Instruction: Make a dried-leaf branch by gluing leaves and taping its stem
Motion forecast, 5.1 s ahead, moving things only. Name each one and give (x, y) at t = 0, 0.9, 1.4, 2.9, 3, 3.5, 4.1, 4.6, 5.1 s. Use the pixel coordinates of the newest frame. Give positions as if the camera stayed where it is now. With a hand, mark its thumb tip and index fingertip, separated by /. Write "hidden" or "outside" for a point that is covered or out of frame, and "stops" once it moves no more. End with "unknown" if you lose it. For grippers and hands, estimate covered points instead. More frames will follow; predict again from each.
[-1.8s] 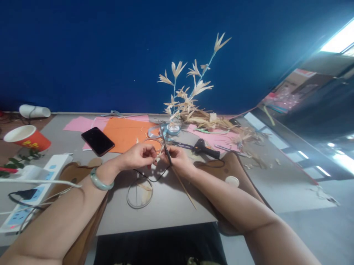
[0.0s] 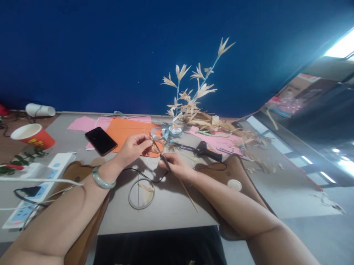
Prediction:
black-handled scissors: (162, 156) (178, 147) (184, 156) (187, 160) stops
dried leaf piece forming a flower: (155, 140) (147, 137) (152, 139) hidden hidden (144, 137) (151, 125) (149, 129) (139, 121)
left hand: (153, 141)/(150, 148) (155, 144)/(150, 143) (153, 140)/(149, 141) (139, 144)/(139, 145) (133, 146)/(134, 147) (144, 150)/(139, 153) (155, 139)/(153, 145) (152, 136)/(151, 137) (140, 128)/(139, 130)
right hand: (157, 163)/(168, 166) (169, 152)/(175, 155) (192, 162)/(200, 163) (186, 165)/(186, 163) (180, 170)/(179, 168) (175, 175)/(173, 177) (149, 159)/(150, 160) (147, 164)/(149, 165) (156, 155)/(156, 157)

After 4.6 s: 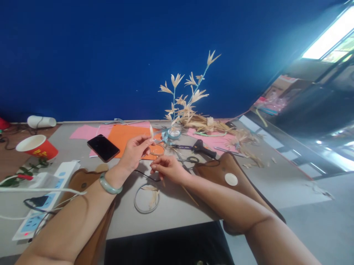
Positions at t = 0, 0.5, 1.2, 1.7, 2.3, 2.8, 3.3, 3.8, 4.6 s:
dried leaf piece forming a flower: (152, 133) (141, 126) (148, 135) (151, 138) (154, 141) (160, 146) (163, 147) (162, 145) (162, 141)
small dried leaf petal: hidden (152, 198) (152, 198) (157, 189) (162, 178) (162, 159) (168, 150) (169, 146) (174, 144)
left hand: (154, 139)/(154, 141) (143, 132)/(142, 135) (149, 140)/(146, 142) (152, 143)/(147, 144) (154, 146)/(151, 147) (160, 151)/(157, 151) (163, 152)/(161, 154) (162, 151)/(160, 154) (163, 149)/(160, 151)
right hand: (151, 166)/(152, 167) (159, 157)/(159, 159) (166, 179)/(161, 181) (153, 196)/(155, 196) (157, 171)/(159, 173) (164, 159)/(162, 160) (171, 151)/(168, 150) (170, 149)/(167, 143) (172, 146)/(173, 152)

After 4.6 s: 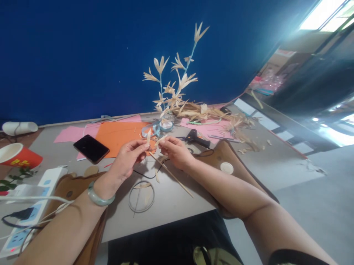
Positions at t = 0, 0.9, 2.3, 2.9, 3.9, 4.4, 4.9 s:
dried leaf piece forming a flower: (149, 137) (153, 140) (152, 141) (155, 144) (156, 146) (155, 145) (145, 137)
small dried leaf petal: (162, 138) (159, 143) (163, 141) (164, 141) (162, 143) (160, 142) (149, 134)
left hand: (151, 145)/(149, 147) (154, 148)/(154, 150) (154, 148)/(151, 150) (160, 152)/(154, 150) (161, 154)/(155, 154) (160, 153)/(153, 153) (149, 146)/(145, 145)
right hand: (160, 141)/(163, 146) (156, 150)/(156, 148) (160, 143)/(164, 148) (160, 144)/(168, 150) (159, 146)/(168, 152) (159, 144)/(165, 151) (182, 138)/(185, 139)

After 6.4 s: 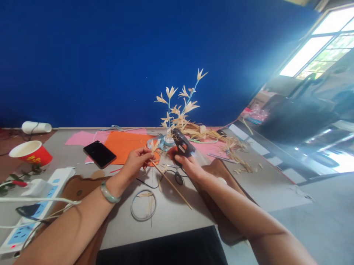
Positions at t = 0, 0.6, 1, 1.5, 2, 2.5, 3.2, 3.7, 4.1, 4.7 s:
black hot glue gun: (183, 144) (177, 150) (173, 155) (174, 155) (174, 156) (174, 156) (175, 156) (174, 158) (175, 155) (186, 147)
dried leaf piece forming a flower: (153, 146) (153, 145) (154, 146) (155, 146) (156, 146) (156, 146) (155, 145) (155, 145) (156, 146) (166, 156)
left hand: (156, 153)/(154, 154) (155, 152)/(153, 153) (157, 152)/(155, 154) (158, 152)/(156, 154) (158, 152)/(156, 154) (158, 153)/(156, 153) (158, 152)/(156, 154) (158, 152)/(156, 154) (158, 153)/(155, 154) (169, 164)/(165, 167)

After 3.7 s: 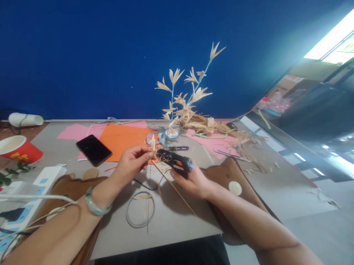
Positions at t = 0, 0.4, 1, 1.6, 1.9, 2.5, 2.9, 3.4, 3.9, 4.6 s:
black hot glue gun: (176, 160) (177, 157) (190, 148) (189, 148) (188, 148) stops
dried leaf piece forming a flower: (153, 144) (154, 144) (166, 157) (168, 157) (168, 158) (169, 158) (168, 158) (163, 155) (160, 153) (159, 151)
left hand: (157, 152)/(154, 154) (157, 153)/(154, 154) (170, 167)/(165, 169) (172, 168)/(165, 169) (172, 169)/(166, 170) (172, 171)/(165, 171) (171, 170)/(164, 170) (168, 166)/(161, 166) (165, 164)/(160, 165) (163, 158)/(158, 159)
right hand: (171, 170)/(166, 166) (170, 169)/(171, 170) (170, 163)/(171, 162) (170, 163)/(175, 162) (170, 162)/(175, 164) (170, 162)/(176, 169) (170, 161)/(175, 167) (172, 158)/(164, 160) (170, 159)/(162, 159) (170, 159)/(166, 159)

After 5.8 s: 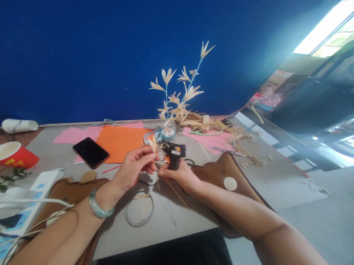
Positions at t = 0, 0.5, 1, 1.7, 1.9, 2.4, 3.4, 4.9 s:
black hot glue gun: (174, 152) (173, 153) (172, 153) (166, 158) (166, 162) (163, 164) stops
dried leaf piece forming a flower: (153, 144) (153, 145) (152, 145) (138, 140) (133, 137) (141, 141) (140, 138) (159, 153)
left hand: (156, 154)/(156, 154) (156, 154)/(156, 157) (156, 154)/(155, 158) (137, 151)/(137, 155) (134, 148)/(134, 151) (142, 150)/(142, 150) (140, 148)/(141, 150) (164, 161)/(158, 162)
right hand: (158, 172)/(162, 173) (158, 174)/(162, 172) (156, 174)/(161, 174) (159, 169)/(161, 162) (168, 169)/(170, 159) (164, 178)/(166, 171) (146, 183)/(147, 184) (164, 153)/(167, 157)

